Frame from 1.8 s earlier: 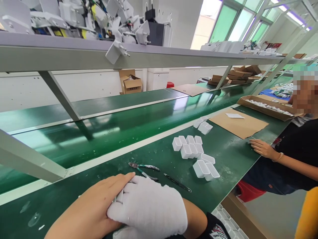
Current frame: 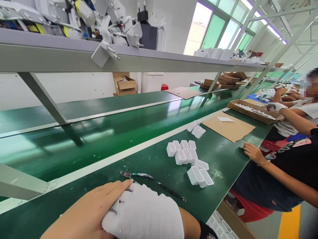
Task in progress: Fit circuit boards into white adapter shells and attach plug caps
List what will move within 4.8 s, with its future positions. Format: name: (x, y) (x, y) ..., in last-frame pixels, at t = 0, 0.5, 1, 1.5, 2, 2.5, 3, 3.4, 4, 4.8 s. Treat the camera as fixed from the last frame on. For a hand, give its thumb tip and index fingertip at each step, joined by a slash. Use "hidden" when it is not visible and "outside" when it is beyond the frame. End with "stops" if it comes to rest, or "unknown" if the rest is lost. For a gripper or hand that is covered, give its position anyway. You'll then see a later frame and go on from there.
left hand: (117, 222)/(132, 184) (123, 222)/(132, 186) (123, 219)/(136, 184) (120, 218)/(135, 186) (123, 215)/(137, 186) (125, 218)/(135, 187) (125, 219)/(135, 188) (124, 220)/(135, 188) (124, 219)/(135, 188) (125, 227)/(136, 193)
right hand: (108, 228)/(113, 217) (108, 229)/(111, 217) (108, 224)/(109, 213) (112, 225)/(114, 216) outside/(110, 223) outside/(105, 222) (103, 233)/(110, 220) outside/(105, 227) outside/(103, 226) outside/(98, 225)

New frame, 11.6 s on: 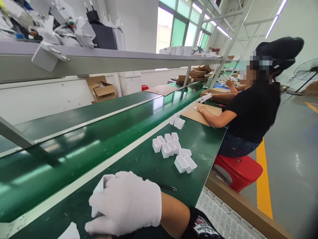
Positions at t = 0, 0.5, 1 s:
white adapter shell: (103, 185) outside (84, 203)
right hand: (83, 234)/(100, 212) outside (102, 217)/(78, 237)

